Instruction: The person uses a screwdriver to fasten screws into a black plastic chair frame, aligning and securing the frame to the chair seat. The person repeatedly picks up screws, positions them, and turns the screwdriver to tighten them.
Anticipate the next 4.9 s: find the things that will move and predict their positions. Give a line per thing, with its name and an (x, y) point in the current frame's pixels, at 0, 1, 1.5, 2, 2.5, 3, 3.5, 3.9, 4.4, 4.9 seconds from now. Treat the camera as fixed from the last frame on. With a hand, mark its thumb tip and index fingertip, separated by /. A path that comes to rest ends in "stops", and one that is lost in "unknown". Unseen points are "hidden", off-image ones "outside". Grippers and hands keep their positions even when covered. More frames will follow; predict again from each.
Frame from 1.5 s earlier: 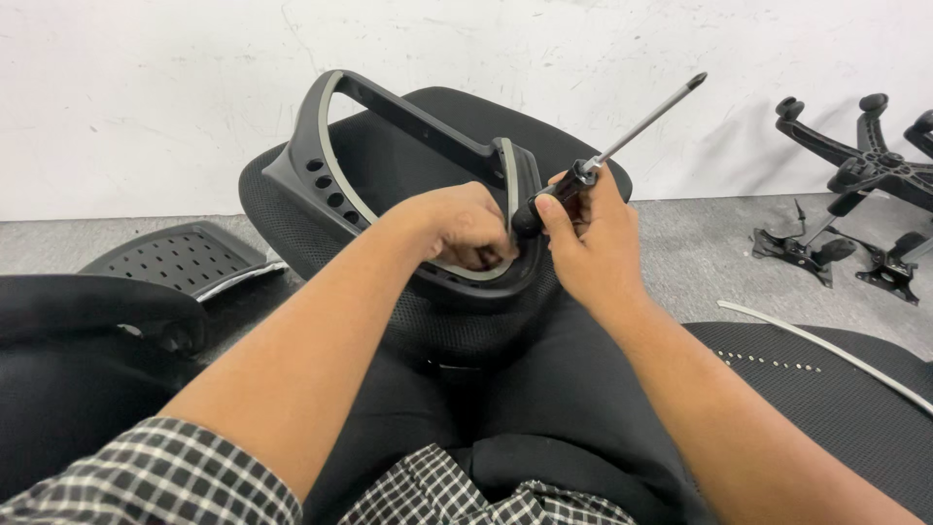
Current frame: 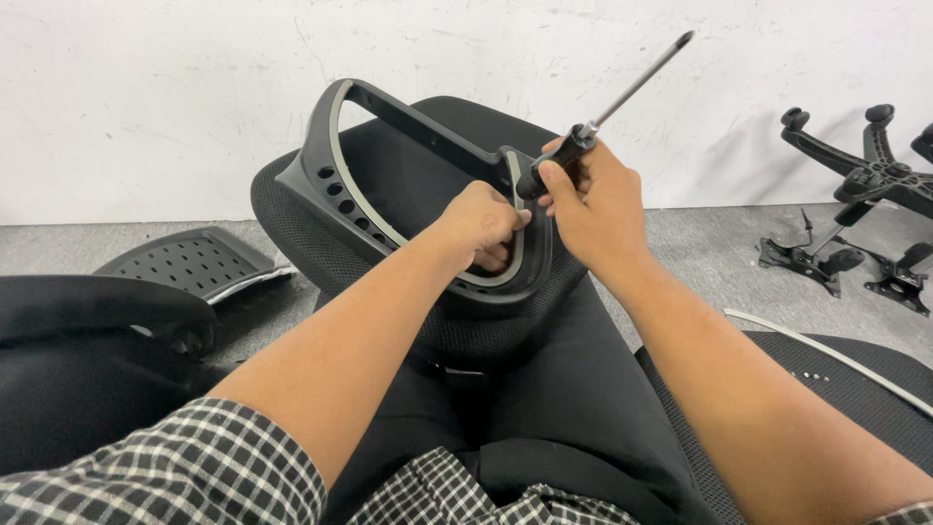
black-handled screwdriver: (583, 137) (568, 141) (557, 132) (571, 123) (560, 124) (561, 120) (553, 112) (548, 119) (548, 112) (584, 94)
black plastic armrest frame with grey trim: (420, 193) (413, 206) (412, 209) (411, 210) stops
left hand: (529, 212)/(518, 224) (520, 238)/(514, 246) (523, 227)/(517, 241) (525, 211)/(518, 218) (527, 224)/(512, 233) (522, 207)/(518, 217) (524, 210)/(515, 219) (528, 210)/(520, 217) (526, 210)/(520, 217) (526, 205)/(524, 211)
right hand: (548, 166)/(548, 153) (535, 178)/(535, 167) (530, 172)/(531, 163) (534, 152)/(535, 142) (532, 159)/(535, 153) (533, 155)/(536, 151) (526, 151)/(528, 148) (526, 155)/(527, 146) (527, 152)/(529, 145) (546, 121)/(546, 114)

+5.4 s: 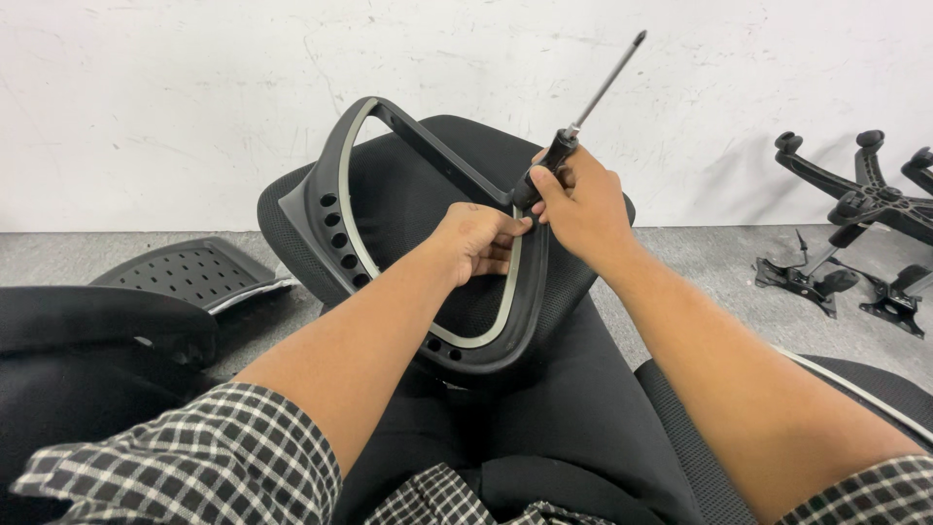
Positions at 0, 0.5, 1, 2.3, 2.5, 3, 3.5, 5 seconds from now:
black-handled screwdriver: (567, 140) (579, 154) (572, 168) (569, 246) (583, 241) (599, 228) (590, 228) (579, 246)
black plastic armrest frame with grey trim: (417, 233) (419, 231) (417, 234) (418, 238) (420, 239) (424, 216) stops
left hand: (530, 221)/(525, 231) (530, 237)/(518, 245) (469, 272)/(464, 265) (489, 342)/(483, 336) (502, 343)/(489, 339) (521, 296)/(516, 286) (491, 307)/(505, 300) (493, 306)/(493, 294)
right hand: (536, 170)/(538, 164) (545, 186)/(546, 179) (535, 203)/(535, 198) (530, 279)/(528, 265) (542, 277)/(540, 260) (559, 258)/(558, 240) (556, 260)/(555, 246) (545, 271)/(545, 252)

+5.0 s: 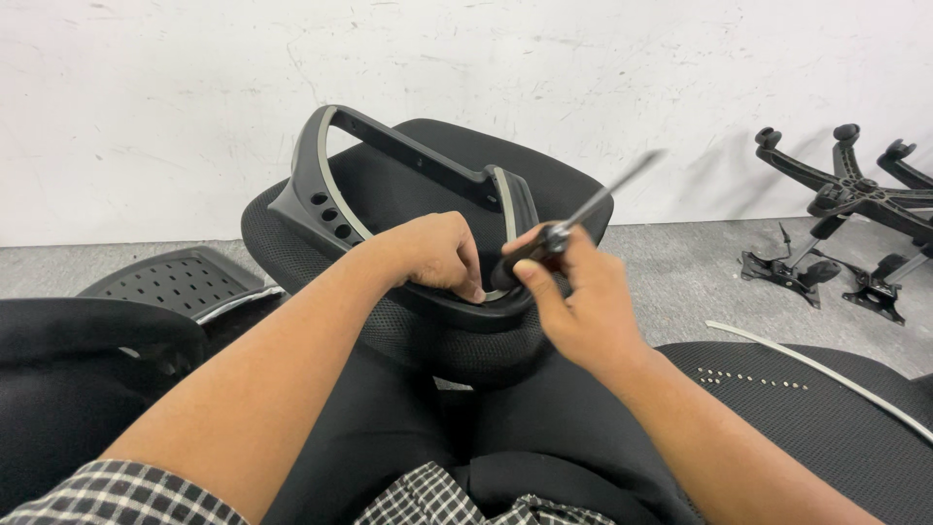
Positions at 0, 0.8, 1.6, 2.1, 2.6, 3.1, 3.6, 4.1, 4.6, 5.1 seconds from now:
black-handled screwdriver: (555, 238) (549, 249) (519, 272) (550, 232) (571, 188) (540, 209) (537, 221) (533, 217) (581, 198) (559, 220)
left hand: (475, 301)/(475, 290) (453, 297)/(452, 295) (449, 300)/(455, 295) (430, 287)/(428, 283) (446, 259)/(446, 253) (451, 261)/(462, 256) (452, 266)/(459, 259) (451, 266)/(460, 259) (453, 266)/(461, 260) (468, 271)/(472, 264)
right hand: (523, 263)/(522, 245) (513, 272)/(507, 251) (497, 282)/(490, 259) (514, 255)/(510, 242) (533, 209)/(538, 198) (516, 233)/(518, 220) (515, 243)/(514, 228) (511, 241)/(513, 223) (547, 218)/(549, 209) (536, 241)/(531, 225)

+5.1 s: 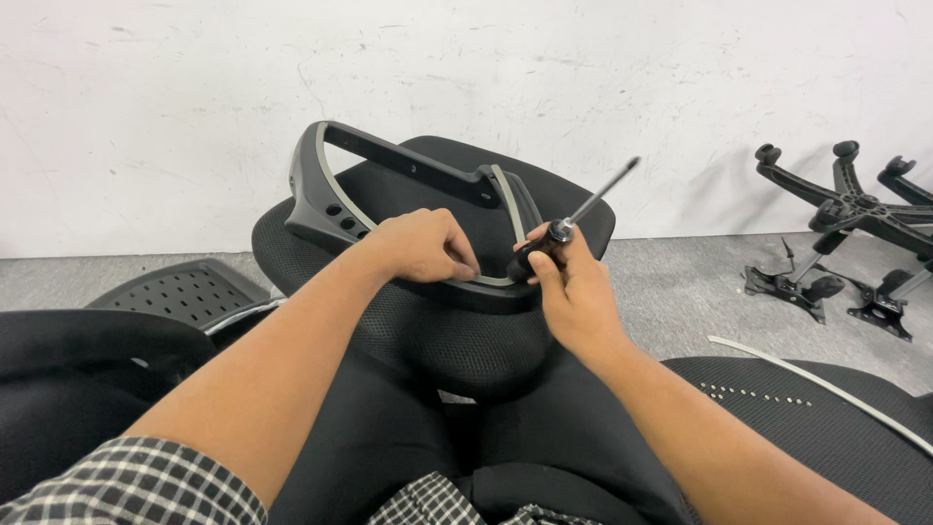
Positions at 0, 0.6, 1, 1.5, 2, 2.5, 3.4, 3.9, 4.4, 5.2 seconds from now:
black-handled screwdriver: (560, 232) (602, 243) (615, 245) (621, 246) (621, 246) (623, 233) (525, 239) (611, 226) (606, 268) (586, 268)
black plastic armrest frame with grey trim: (415, 213) (417, 215) (418, 214) (419, 216) (420, 215) (417, 218) (407, 227) stops
left hand: (471, 282)/(474, 275) (518, 319)/(493, 301) (509, 274)/(485, 277) (521, 277)/(509, 276) (519, 279)/(511, 282) (494, 295)/(507, 282) (442, 300)/(447, 299) (505, 302)/(495, 297) (497, 309)/(490, 302) (500, 266)/(493, 275)
right hand: (537, 252)/(532, 237) (570, 252)/(571, 237) (581, 253)/(580, 239) (588, 255)/(587, 241) (588, 252)/(586, 241) (594, 238)/(586, 235) (503, 266)/(502, 250) (583, 238)/(574, 238) (596, 266)/(576, 267) (571, 273)/(551, 275)

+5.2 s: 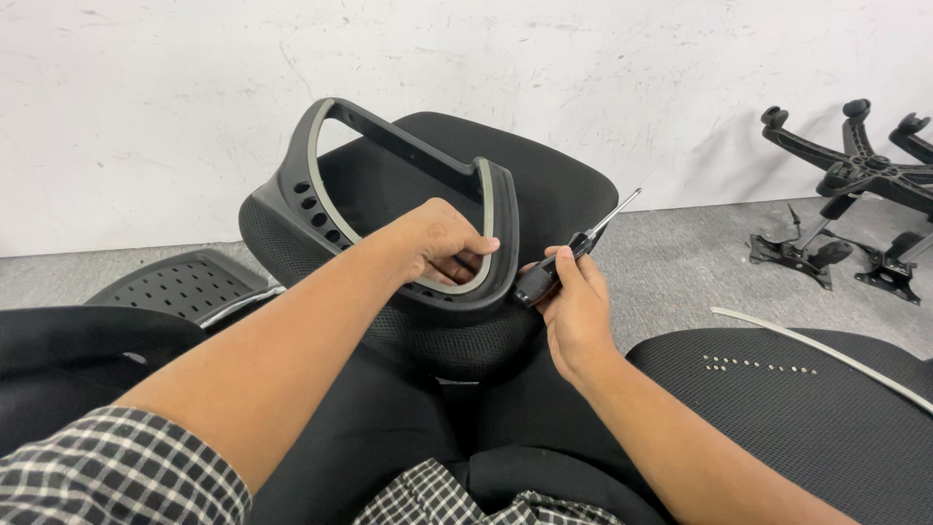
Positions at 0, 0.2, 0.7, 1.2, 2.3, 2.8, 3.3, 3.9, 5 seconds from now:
black-handled screwdriver: (583, 244) (577, 244) (552, 234) (544, 234) (526, 247) (536, 251) (555, 245) stops
black plastic armrest frame with grey trim: (394, 209) (391, 210) (400, 199) (407, 146) (389, 205) (413, 210) (422, 210) (423, 210) (410, 205)
left hand: (495, 246)/(489, 255) (494, 233)/(492, 245) (502, 186)/(502, 219) (538, 148)/(486, 111) (334, 224)/(371, 219) (399, 235)/(405, 238) (355, 236)/(357, 241) (357, 237)/(360, 240) (392, 261)/(405, 271)
right hand: (568, 249)/(547, 252) (562, 248)/(542, 252) (539, 232)/(511, 251) (533, 235)/(523, 258) (517, 224)/(495, 249) (509, 234)/(521, 252) (525, 232)/(536, 250) (532, 229)/(542, 250) (528, 244)/(535, 253)

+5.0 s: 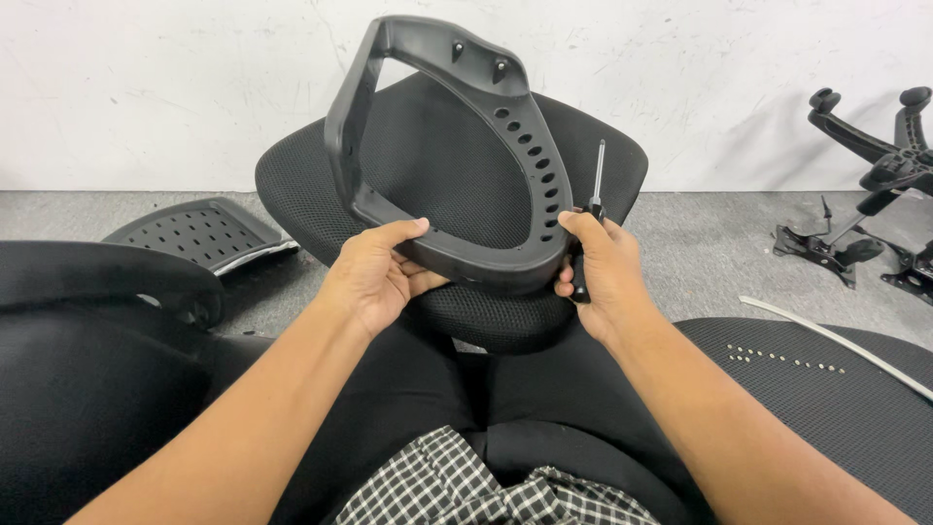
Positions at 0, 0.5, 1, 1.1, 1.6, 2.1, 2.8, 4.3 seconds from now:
black-handled screwdriver: (592, 216) (596, 216) (597, 214) (601, 212) (604, 217) (631, 237) (733, 343) (702, 328)
left hand: (420, 220)/(431, 231) (421, 227)/(431, 234) (422, 206)/(440, 222) (423, 201)/(442, 220) (435, 208)/(414, 270) (552, 211)/(503, 237) (714, 344)/(703, 329) (691, 337)/(666, 344)
right hand: (564, 215)/(568, 225) (565, 232)/(563, 216) (563, 209)/(572, 223) (567, 206)/(575, 222) (577, 201)/(578, 228) (641, 270)/(635, 237) (762, 370)/(758, 347) (739, 368)/(746, 370)

